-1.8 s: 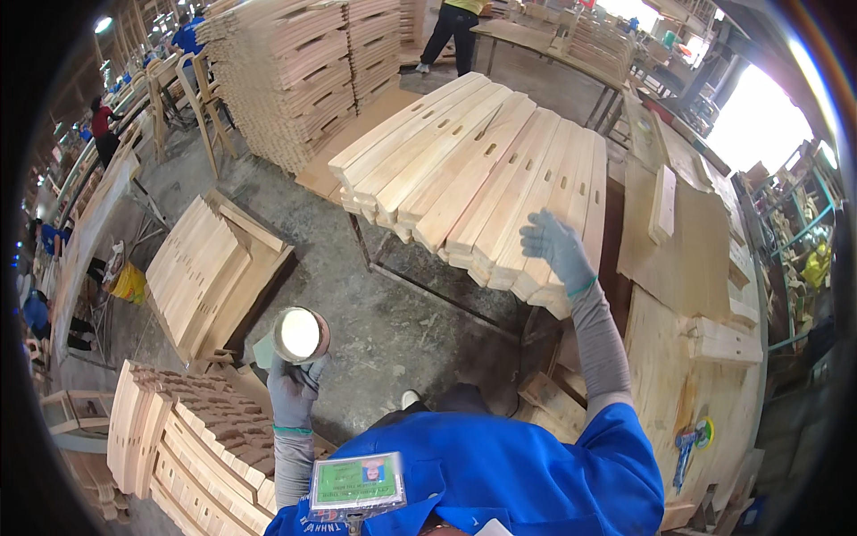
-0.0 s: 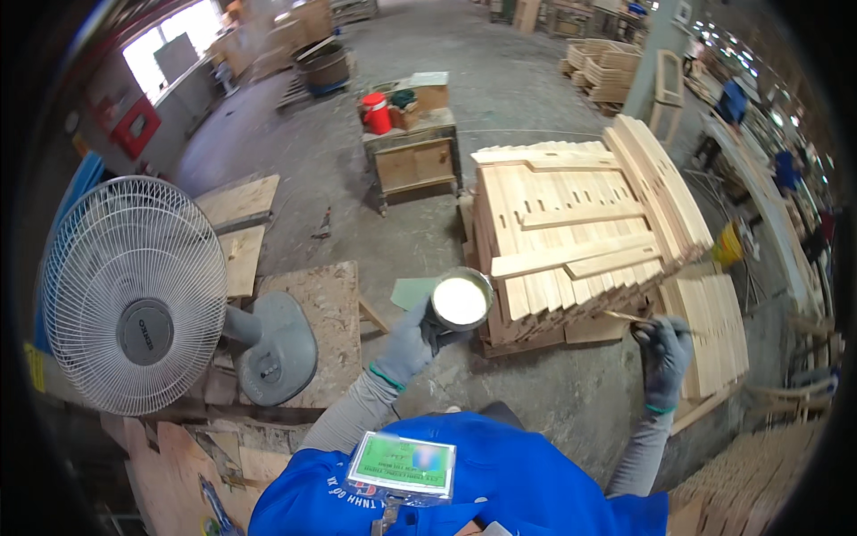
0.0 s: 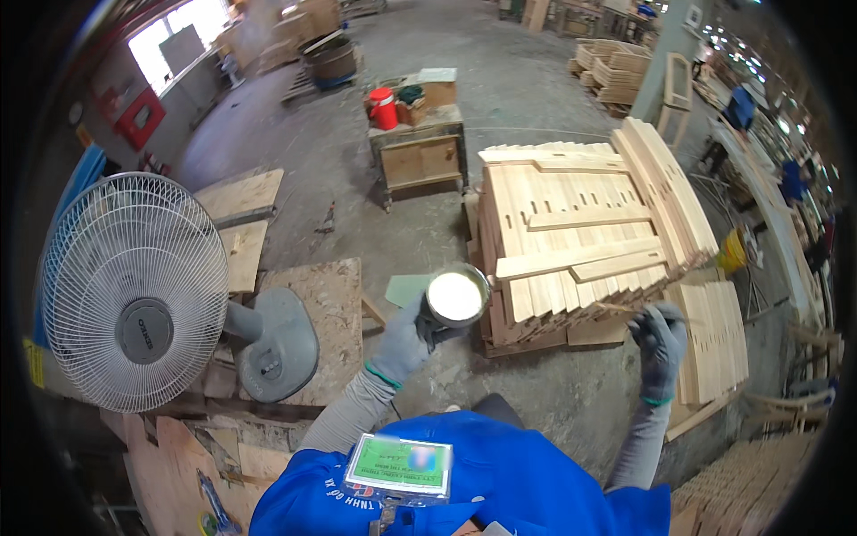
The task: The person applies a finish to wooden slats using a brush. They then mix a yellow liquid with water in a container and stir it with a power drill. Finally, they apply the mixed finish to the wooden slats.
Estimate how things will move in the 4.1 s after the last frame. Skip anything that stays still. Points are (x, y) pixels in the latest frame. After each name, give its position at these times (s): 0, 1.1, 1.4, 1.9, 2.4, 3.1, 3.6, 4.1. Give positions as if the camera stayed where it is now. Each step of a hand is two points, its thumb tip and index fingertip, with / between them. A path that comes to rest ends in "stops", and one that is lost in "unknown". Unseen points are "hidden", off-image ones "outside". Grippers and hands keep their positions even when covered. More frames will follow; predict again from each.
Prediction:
small round cup of cream-colored finish: (455, 296) (410, 128) (405, 100) (396, 74) (374, 83) (374, 78) (400, 66) (468, 78)
thin wooden-handled brush: (643, 314) (443, 109) (431, 87) (445, 70) (451, 76) (452, 75) (468, 54) (465, 58)
flat green sheet: (407, 289) (381, 127) (379, 100) hidden hidden hidden hidden (474, 65)
left hand: (422, 296)/(449, 288) (391, 125)/(404, 126) (386, 100)/(399, 100) (388, 75)/(393, 75) (363, 79)/(369, 84) (362, 74)/(369, 78) (396, 67)/(398, 67) (460, 71)/(471, 75)
right hand: (660, 318)/(658, 317) (452, 101)/(449, 105) (442, 82)/(439, 84) (453, 68)/(450, 69) (457, 73)/(455, 74) (453, 74)/(454, 73) (461, 54)/(461, 55) (465, 57)/(468, 59)

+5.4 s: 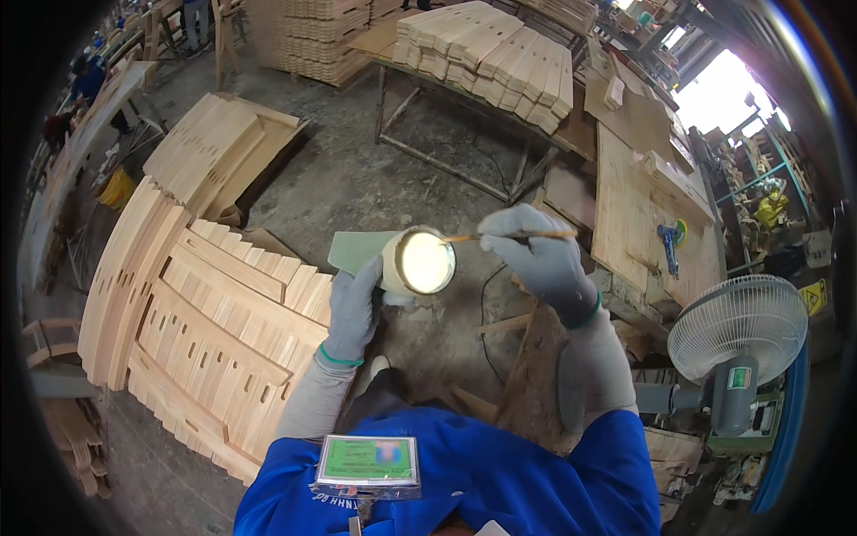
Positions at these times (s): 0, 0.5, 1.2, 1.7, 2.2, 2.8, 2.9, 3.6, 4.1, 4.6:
small round cup of cream-colored finish: (419, 261) (451, 204) (491, 132) (477, 56) (451, 26) (458, 23) (459, 19) (480, 21) (509, 32) (504, 27)
thin wooden-handled brush: (503, 236) (500, 155) (540, 90) (514, 43) (484, 21) (486, 6) (488, 5) (517, 7) (553, 13) (535, 20)
flat green sheet: (358, 251) (399, 194) (463, 106) (444, 49) (425, 29) (440, 12) (442, 8) (469, 8) (490, 21) (484, 18)
left hand: (382, 267)/(393, 253) (421, 224)/(422, 194) (466, 115)/(475, 122) (455, 50)/(459, 53) (436, 27)/(442, 31) (446, 19)/(453, 19) (448, 18)/(456, 15) (474, 18)/(480, 18) (496, 24)/(498, 27) (492, 19)/(487, 22)
right hand: (488, 246)/(489, 237) (479, 158)/(483, 156) (529, 99)/(523, 94) (504, 44)/(505, 42) (480, 18)/(483, 21) (476, 6)/(480, 9) (479, 5)/(483, 7) (514, 10)/(515, 7) (550, 14)/(551, 12) (531, 20)/(531, 20)

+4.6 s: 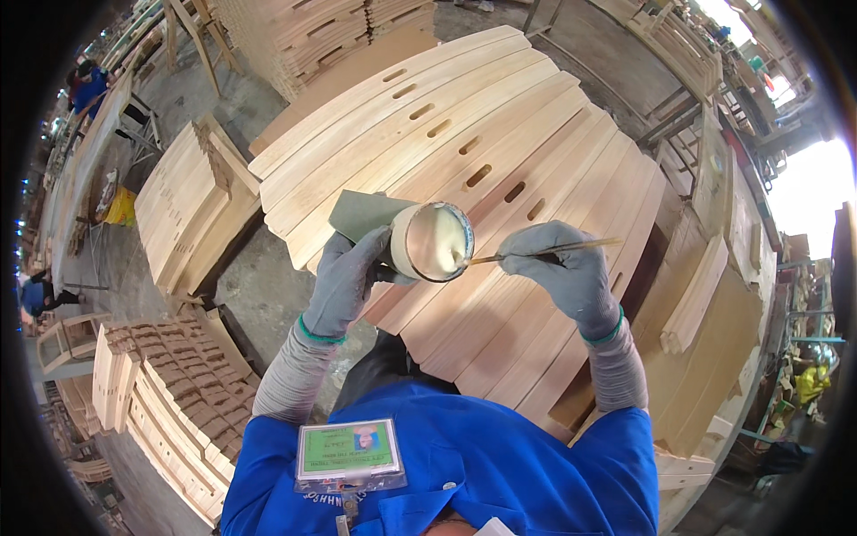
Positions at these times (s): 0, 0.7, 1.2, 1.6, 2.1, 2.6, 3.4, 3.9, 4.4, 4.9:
small round cup of cream-colored finish: (431, 241) (428, 186) (388, 177) (389, 178) (397, 172) (402, 172) (376, 149) (379, 150) (370, 151) (392, 163)
thin wooden-handled brush: (536, 252) (517, 134) (482, 130) (492, 125) (514, 114) (471, 142) (469, 101) (467, 99) (445, 104) (483, 135)
flat green sheet: (364, 214) (374, 179) (335, 175) (335, 175) (340, 172) (343, 174) (326, 157) (329, 157) (320, 161) (330, 174)
left hand: (382, 232)/(391, 209) (387, 186)/(399, 177) (348, 179)/(360, 171) (347, 180)/(358, 171) (354, 176)/(366, 169) (360, 176)/(368, 168) (338, 157)/(350, 150) (340, 158)/(349, 149) (332, 159)/(346, 149) (347, 179)/(344, 155)
right hand: (519, 251)/(520, 246) (523, 121)/(518, 127) (472, 133)/(481, 132) (477, 125)/(483, 128) (510, 115)/(509, 112) (484, 134)/(479, 134) (461, 92)/(467, 98) (450, 106)/(456, 106) (437, 110)/(445, 111) (465, 144)/(466, 135)

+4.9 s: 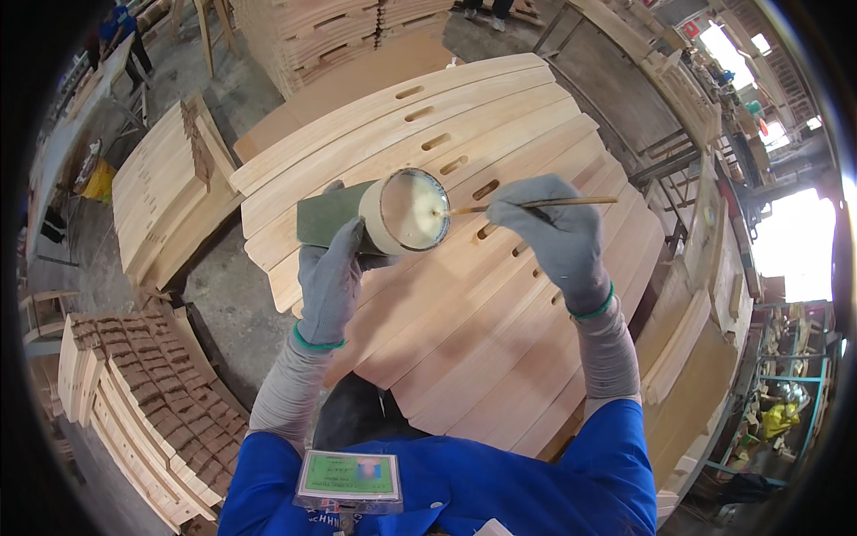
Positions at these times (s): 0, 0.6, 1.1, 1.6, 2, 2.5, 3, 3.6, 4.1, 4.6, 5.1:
small round cup of cream-colored finish: (404, 212) (404, 202) (362, 148) stops
thin wooden-handled brush: (525, 205) (467, 179) (474, 119) (454, 118) (486, 102) (422, 126) (458, 95) (429, 87) (464, 82) (427, 117) (415, 122)
flat green sheet: (329, 216) (340, 197) (308, 147) stops
left hand: (350, 227)/(346, 192) (355, 204)/(358, 180) (319, 149)/(327, 135) stops
right hand: (502, 212)/(505, 202) (499, 162)/(489, 168) (467, 110)/(468, 114) (444, 120)/(447, 124) (477, 106)/(476, 100) (437, 118)/(436, 117) (466, 83)/(464, 91) (420, 89)/(428, 91) (453, 82)/(454, 85) (423, 115)/(420, 113) (440, 100)/(432, 109)

